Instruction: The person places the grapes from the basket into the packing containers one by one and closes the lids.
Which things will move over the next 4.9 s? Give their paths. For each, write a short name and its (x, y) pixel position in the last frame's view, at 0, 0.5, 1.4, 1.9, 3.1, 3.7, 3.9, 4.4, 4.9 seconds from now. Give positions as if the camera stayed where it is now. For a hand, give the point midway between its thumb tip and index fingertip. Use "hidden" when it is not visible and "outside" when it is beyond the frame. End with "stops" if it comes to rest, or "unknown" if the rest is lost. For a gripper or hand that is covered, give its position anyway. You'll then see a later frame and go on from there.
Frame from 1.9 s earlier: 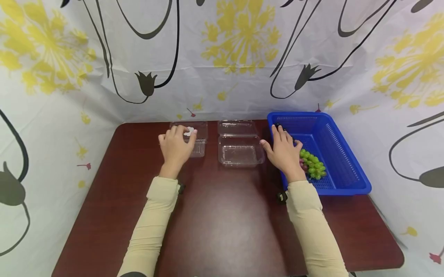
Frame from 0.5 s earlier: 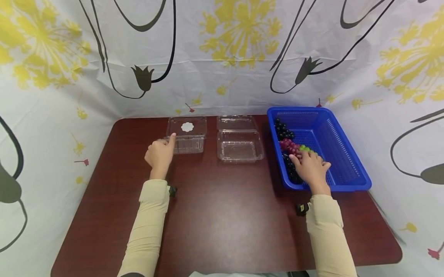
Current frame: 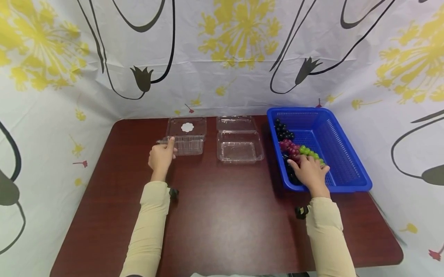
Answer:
left hand: (178, 144) (180, 148) (185, 160) stops
right hand: (297, 159) (294, 165) (294, 170) (294, 171) (295, 172) (296, 172) (295, 170) (299, 168) (296, 173)

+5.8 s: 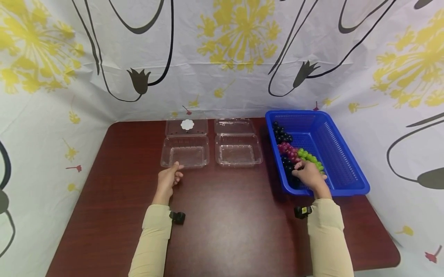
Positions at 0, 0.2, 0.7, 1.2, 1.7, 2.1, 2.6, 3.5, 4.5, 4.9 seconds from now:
bunch of black grapes: (291, 172) (292, 168) (294, 158) (289, 146) (265, 137) (241, 139) (218, 144) (191, 151) (183, 159) (183, 160)
right hand: (299, 172) (300, 169) (304, 161) (300, 148) (275, 141) (251, 142) (228, 146) (202, 153) (193, 156) (192, 157)

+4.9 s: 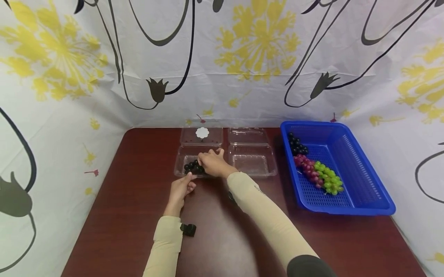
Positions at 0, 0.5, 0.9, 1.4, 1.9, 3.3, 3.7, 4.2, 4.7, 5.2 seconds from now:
right hand: (205, 165) (208, 166) (210, 167) (211, 165) (213, 156) (269, 127) (287, 130) (302, 137) (311, 150) (310, 156)

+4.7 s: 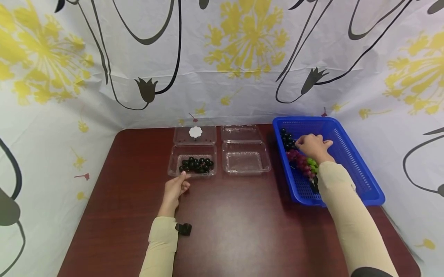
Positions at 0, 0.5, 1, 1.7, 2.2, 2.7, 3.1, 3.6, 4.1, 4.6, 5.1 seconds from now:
bunch of red grapes: (300, 162) (300, 162) (300, 162) (299, 162) (298, 161) (297, 157) (294, 155) (294, 155) (298, 158) (299, 154) (297, 150)
right hand: (302, 146) (302, 152) (304, 156) (301, 156) (299, 156) (298, 159) (300, 160) (301, 159) (306, 157) (304, 151) (305, 145)

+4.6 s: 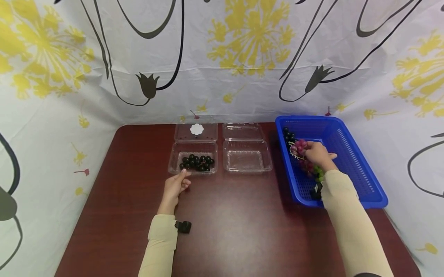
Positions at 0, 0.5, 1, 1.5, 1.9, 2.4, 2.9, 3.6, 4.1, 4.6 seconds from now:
bunch of red grapes: (303, 155) (304, 151) (304, 144) (294, 137) (280, 129) (260, 125) (239, 124) (205, 131) (197, 139) (191, 144)
right hand: (307, 151) (308, 145) (309, 137) (299, 130) (285, 122) (263, 120) (242, 121) (211, 130) (203, 137) (197, 143)

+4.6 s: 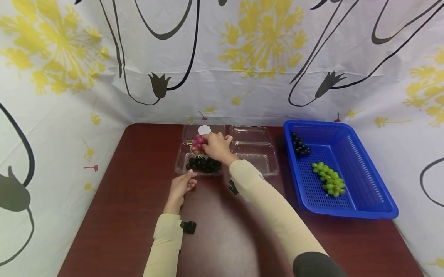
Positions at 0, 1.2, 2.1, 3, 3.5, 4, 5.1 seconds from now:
right hand: (205, 144) (201, 149) (198, 154) (207, 145) (224, 140) (228, 137) (226, 142)

